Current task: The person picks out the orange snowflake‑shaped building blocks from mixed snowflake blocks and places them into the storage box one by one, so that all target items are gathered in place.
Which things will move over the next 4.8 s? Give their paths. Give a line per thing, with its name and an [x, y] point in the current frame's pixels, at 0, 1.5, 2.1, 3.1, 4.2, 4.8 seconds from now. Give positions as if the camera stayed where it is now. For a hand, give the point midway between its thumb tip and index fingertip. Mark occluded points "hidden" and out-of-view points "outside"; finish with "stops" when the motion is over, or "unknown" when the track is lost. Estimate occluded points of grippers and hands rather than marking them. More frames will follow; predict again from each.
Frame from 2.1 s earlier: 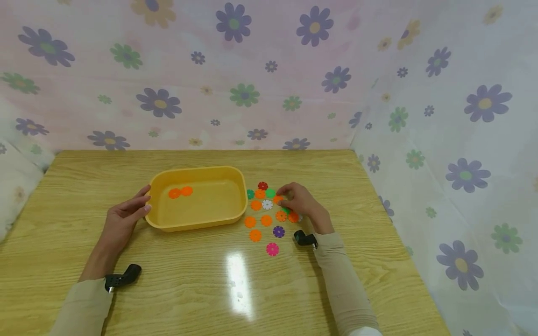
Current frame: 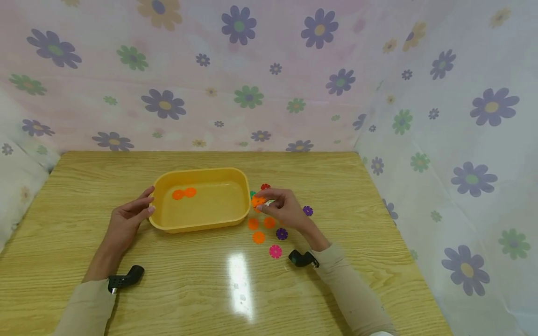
orange snowflake block: [258, 202] [217, 193] [206, 188] [202, 195] stops
right hand: [262, 204] [221, 193] [209, 187] [204, 194] stops

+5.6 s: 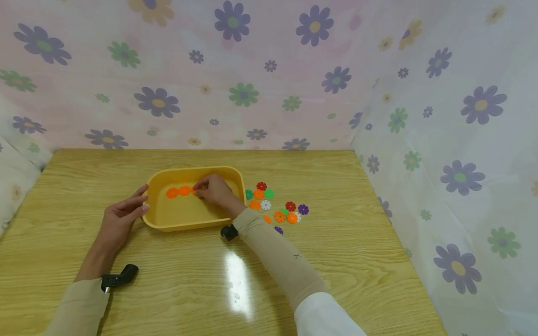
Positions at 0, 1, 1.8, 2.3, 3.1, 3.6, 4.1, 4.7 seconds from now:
orange snowflake block: [292, 218] [292, 218] [292, 218] [292, 218] [293, 212] [289, 209] [276, 215] [253, 209]
right hand: [197, 193] [192, 168] [284, 178] [295, 217] [296, 215] [293, 205] [279, 212] [259, 211]

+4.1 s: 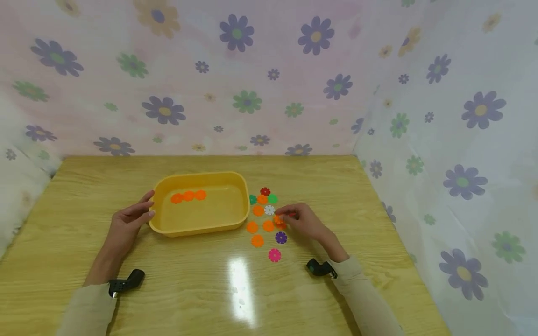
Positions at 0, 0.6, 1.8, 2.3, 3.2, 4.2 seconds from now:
orange snowflake block: [279, 219] [257, 213] [231, 215] [227, 197] [211, 182] [214, 198]
right hand: [283, 216] [263, 215] [236, 215] [232, 198] [217, 180] [215, 198]

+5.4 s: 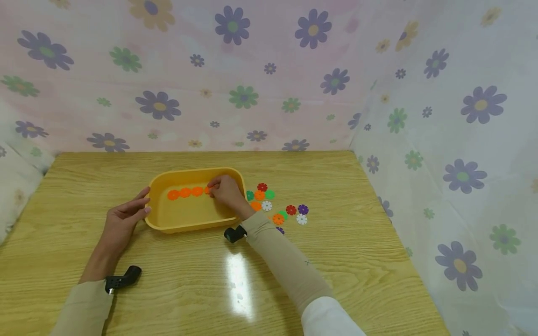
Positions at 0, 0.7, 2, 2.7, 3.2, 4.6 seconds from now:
right hand: [214, 189] [212, 190] [210, 191] [208, 187] [212, 159] [280, 218]

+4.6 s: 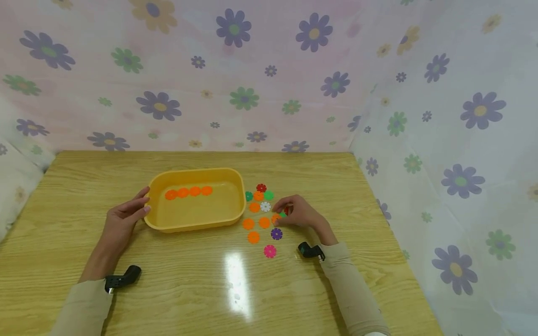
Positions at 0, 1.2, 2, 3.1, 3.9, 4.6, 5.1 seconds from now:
orange snowflake block: [277, 218] [276, 214] [271, 214] [242, 208] [222, 186] [211, 178] [218, 187]
right hand: [279, 219] [279, 215] [274, 212] [246, 211] [228, 188] [214, 178] [221, 186]

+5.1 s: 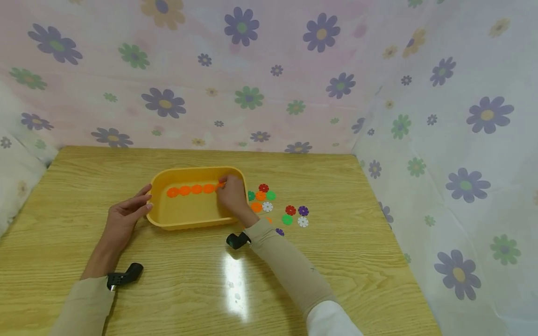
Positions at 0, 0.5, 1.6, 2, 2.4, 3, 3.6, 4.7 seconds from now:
red snowflake block: [263, 188] [263, 188] [263, 188] [263, 188] [263, 188] [263, 188] [262, 185] [252, 183]
right hand: [224, 185] [222, 191] [221, 186] [213, 175] [242, 173] [263, 193] [265, 194] [266, 197]

